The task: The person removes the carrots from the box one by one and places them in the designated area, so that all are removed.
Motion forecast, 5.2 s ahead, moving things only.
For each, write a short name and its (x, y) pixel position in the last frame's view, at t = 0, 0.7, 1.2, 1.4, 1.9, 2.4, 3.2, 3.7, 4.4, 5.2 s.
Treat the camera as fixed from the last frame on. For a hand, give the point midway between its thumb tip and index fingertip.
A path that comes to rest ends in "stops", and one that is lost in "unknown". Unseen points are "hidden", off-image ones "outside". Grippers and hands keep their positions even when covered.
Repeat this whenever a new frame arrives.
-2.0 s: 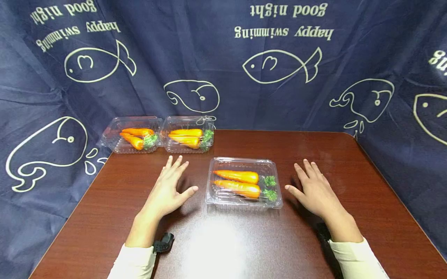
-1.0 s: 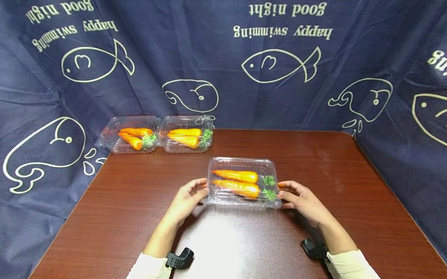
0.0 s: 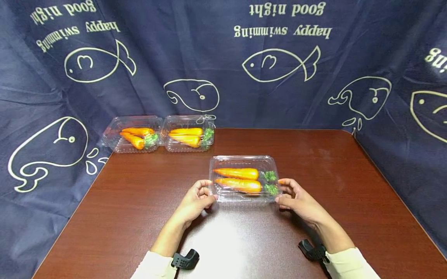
right hand: (281, 192) (279, 192) (277, 193) (277, 194) (278, 194) (277, 194) (277, 194) (276, 195) (278, 189) (277, 182)

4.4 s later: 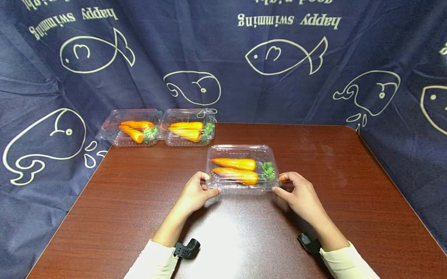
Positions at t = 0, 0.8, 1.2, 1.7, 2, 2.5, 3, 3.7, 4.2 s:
left hand: (218, 188) (217, 185) (216, 185) (216, 183) (215, 183) (215, 183) (215, 184) (219, 183) (219, 179)
right hand: (280, 186) (280, 179) (273, 175) (273, 175) (273, 174) (275, 167) (280, 155) (284, 139) (280, 130)

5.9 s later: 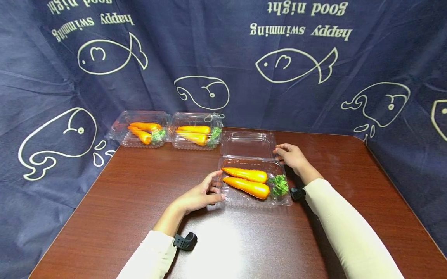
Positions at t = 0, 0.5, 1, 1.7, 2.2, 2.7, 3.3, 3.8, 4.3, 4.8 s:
orange carrot with green top: (249, 174) (249, 174) (249, 174) (249, 174) (249, 174) (248, 174) (248, 174) (248, 173) (251, 167) (254, 162)
right hand: (280, 149) (282, 148) (281, 143) (258, 150) (249, 167) (248, 171) (249, 174) (250, 172) (253, 167) (258, 162)

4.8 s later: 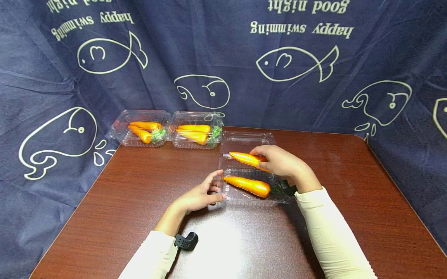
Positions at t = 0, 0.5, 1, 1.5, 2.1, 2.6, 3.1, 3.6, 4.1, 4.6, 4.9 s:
orange carrot with green top: (255, 161) (264, 157) (276, 155) (285, 154) (291, 150) (301, 144) (312, 146) (315, 149) stops
right hand: (259, 161) (268, 157) (280, 155) (289, 155) (295, 150) (305, 144) (316, 145) (319, 149) (316, 150) (314, 147) (305, 141)

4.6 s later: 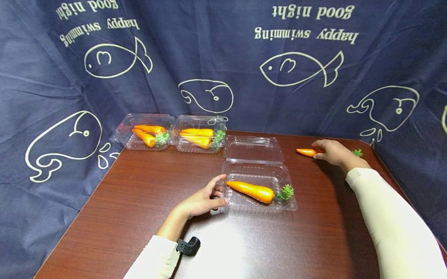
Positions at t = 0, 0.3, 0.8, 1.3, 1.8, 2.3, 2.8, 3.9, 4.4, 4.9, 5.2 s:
orange carrot with green top: (254, 191) (254, 191) (254, 191) (254, 191) (254, 191) (254, 191) (254, 191) (254, 190) (253, 184) (256, 176) (263, 172)
right hand: (318, 151) (309, 146) (294, 146) (274, 156) (261, 169) (251, 180) (246, 185) (245, 186) (246, 182) (251, 173) (258, 170)

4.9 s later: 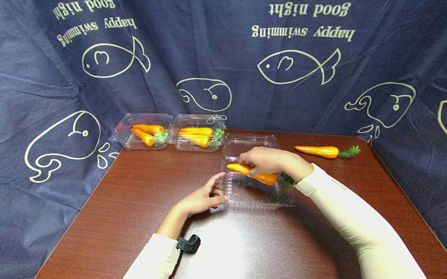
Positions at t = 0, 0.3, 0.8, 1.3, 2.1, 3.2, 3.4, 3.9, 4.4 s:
orange carrot with green top: (255, 174) (261, 170) (277, 165) (296, 161) (321, 163) (324, 165) stops
right hand: (250, 171) (256, 168) (272, 165) (292, 159) (317, 163) (319, 164) (319, 164) (322, 162) (325, 165)

